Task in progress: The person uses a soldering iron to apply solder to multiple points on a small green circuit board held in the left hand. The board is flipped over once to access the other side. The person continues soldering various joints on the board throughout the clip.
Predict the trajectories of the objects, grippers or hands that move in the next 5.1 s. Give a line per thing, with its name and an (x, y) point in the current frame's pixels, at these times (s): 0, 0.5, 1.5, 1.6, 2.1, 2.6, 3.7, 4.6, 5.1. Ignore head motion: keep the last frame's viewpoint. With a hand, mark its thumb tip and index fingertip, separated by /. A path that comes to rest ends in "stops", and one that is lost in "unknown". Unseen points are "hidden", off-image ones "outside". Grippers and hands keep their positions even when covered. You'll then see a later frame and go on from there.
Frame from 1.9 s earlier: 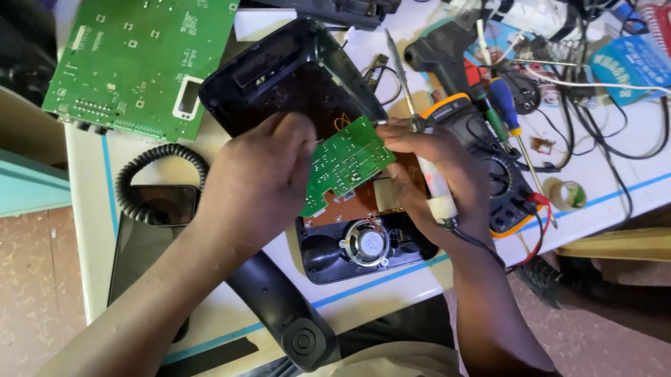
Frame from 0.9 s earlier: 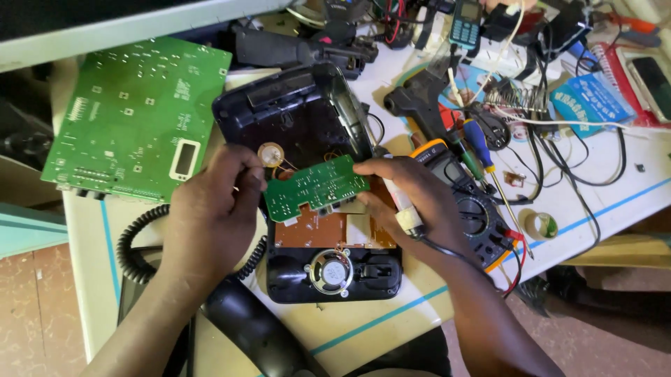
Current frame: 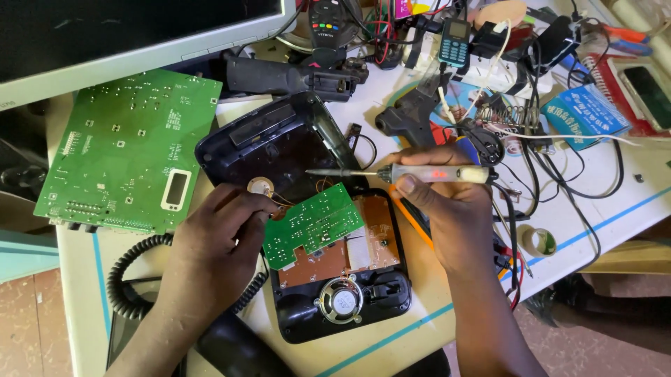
soldering iron: (404, 174) (406, 164) (420, 165) (420, 165) (415, 167) (414, 168) stops
thin solder wire: (280, 208) (278, 208) (284, 205) (284, 203) (288, 207) (289, 211) stops
left hand: (257, 216)/(275, 211) (251, 231)/(278, 214) (266, 215)/(270, 210) (267, 215)/(269, 208) (274, 219)/(275, 211) (275, 220)/(278, 214) (280, 218)/(282, 214) (277, 221)/(280, 215) (274, 220)/(278, 217)
right hand: (402, 181)/(407, 167) (407, 176)/(409, 154) (424, 171)/(431, 156) (424, 171)/(432, 155) (421, 171)/(425, 158) stops

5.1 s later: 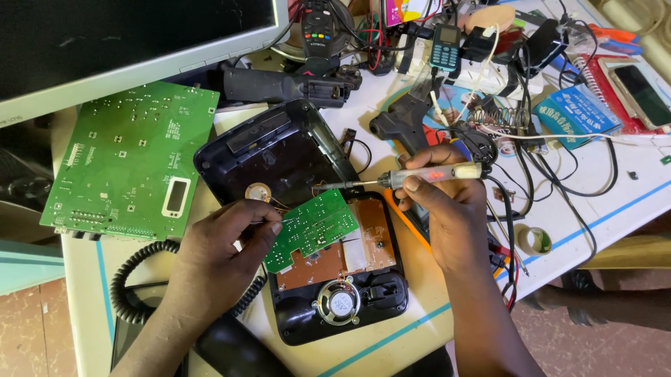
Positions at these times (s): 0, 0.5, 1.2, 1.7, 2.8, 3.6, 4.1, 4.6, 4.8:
soldering iron: (404, 178) (403, 179) (404, 178) (369, 207) (301, 204) (301, 204) (306, 209) stops
thin solder wire: (286, 221) (286, 222) (286, 221) (347, 245) hidden hidden hidden hidden hidden
black power plug: hidden hidden hidden hidden hidden (420, 25) (423, 26) (445, 21) (441, 32)
left hand: (270, 229)/(274, 225) (270, 230)/(274, 225) (271, 230)/(274, 226) (335, 251)/(339, 245) (318, 229)/(319, 232) (319, 234)/(320, 234) (319, 238)/(319, 241) stops
right hand: (411, 181)/(414, 168) (410, 182)/(413, 169) (410, 181)/(413, 168) (364, 223)/(358, 194) (446, 65)/(432, 62) (428, 37)/(427, 24) (419, 27)/(433, 15) (451, 3)/(452, 4) (443, 36)/(449, 14)

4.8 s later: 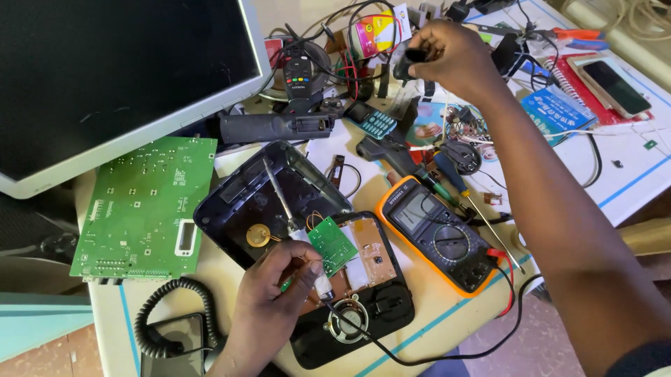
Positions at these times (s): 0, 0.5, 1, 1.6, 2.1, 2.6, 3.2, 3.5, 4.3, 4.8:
small green circuit board: (320, 251) (320, 251) (305, 249) (317, 257) (307, 259) stops
soldering iron: (300, 240) (300, 239) (322, 257) (353, 230) (382, 203) (406, 227) (405, 237) stops
thin solder wire: hidden hidden (347, 288) (311, 257) (285, 248) (287, 246) (291, 246) (289, 239) (291, 249) (285, 247)
left hand: (316, 268)/(318, 269) (315, 268)/(317, 268) (334, 287)/(336, 289) (299, 266)/(302, 268) (270, 248)/(282, 247) (274, 249)/(283, 243) (273, 249)/(283, 240) (271, 249)/(278, 240) (280, 255)/(281, 258) (271, 257)/(275, 256)
right hand: (410, 67)/(412, 48) (363, 145)/(350, 153) (346, 254)/(308, 234) (345, 243)/(333, 217) (379, 219)/(383, 192) (406, 224)/(408, 215) (400, 232)/(402, 224) stops

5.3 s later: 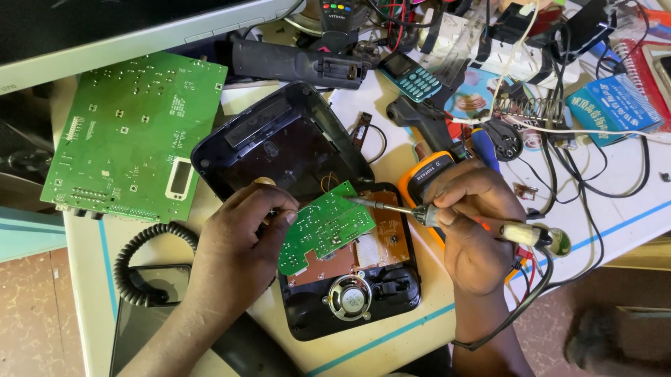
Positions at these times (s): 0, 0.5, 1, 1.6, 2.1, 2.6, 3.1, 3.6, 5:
soldering iron: (451, 219) (450, 217) (452, 217) (456, 216) (441, 221) (435, 227) (432, 228) (432, 230) (431, 234)
thin solder wire: (303, 208) (304, 209) (308, 201) (312, 207) (315, 207) stops
left hand: (285, 214)/(293, 218) (286, 217)/(292, 218) (289, 208)/(294, 208) (294, 211)/(295, 218) (299, 214)/(297, 215) (302, 214)/(299, 216) stops
right hand: (449, 212)/(448, 203) (448, 210)/(444, 202) (451, 206)/(448, 200) (457, 212)/(462, 194) (440, 214)/(449, 200) (433, 222)/(437, 208) (432, 222)/(434, 212) (430, 223)/(432, 216) (429, 226)/(434, 222)

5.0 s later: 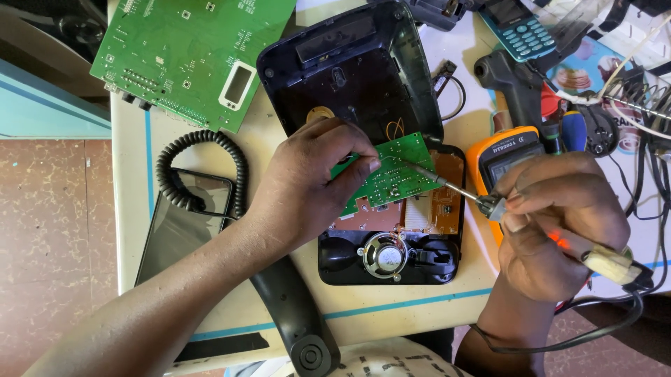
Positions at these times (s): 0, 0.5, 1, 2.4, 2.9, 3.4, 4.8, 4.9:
soldering iron: (514, 217) (512, 216) (511, 220) (502, 219) (511, 218) (527, 215) (490, 222) (486, 225)
thin solder wire: (389, 158) (387, 158) (382, 159) (383, 158) (383, 158) (378, 153) (363, 162) (364, 162)
left hand: (374, 160)/(370, 162) (371, 158)/(368, 162) (364, 160)/(364, 164) (363, 160)/(364, 163) (365, 160)/(363, 163) (360, 158)/(359, 160) (346, 162)/(351, 162) (346, 161)/(353, 160)
right hand: (516, 208)/(521, 205) (514, 207)/(519, 204) (512, 211)/(518, 205) (501, 206)/(505, 205) (510, 214)/(519, 206) (529, 209)/(541, 196) (494, 217)/(498, 207) (487, 220)/(488, 209)

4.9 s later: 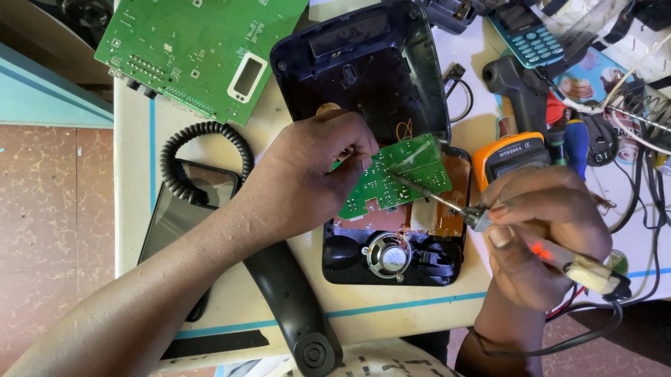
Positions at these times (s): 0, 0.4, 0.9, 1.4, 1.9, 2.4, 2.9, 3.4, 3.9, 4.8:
soldering iron: (499, 228) (498, 228) (494, 230) (494, 229) (493, 229) (493, 229) (514, 228) (504, 231) (509, 234) (502, 234)
right hand: (501, 223)/(501, 212) (495, 223)/(500, 212) (489, 226)/(488, 218) (489, 227)/(492, 216) (490, 226)/(492, 216) (490, 225)/(490, 214) (516, 229)/(525, 211) (504, 228)/(508, 217) (508, 232)/(512, 221) (503, 226)/(504, 224)

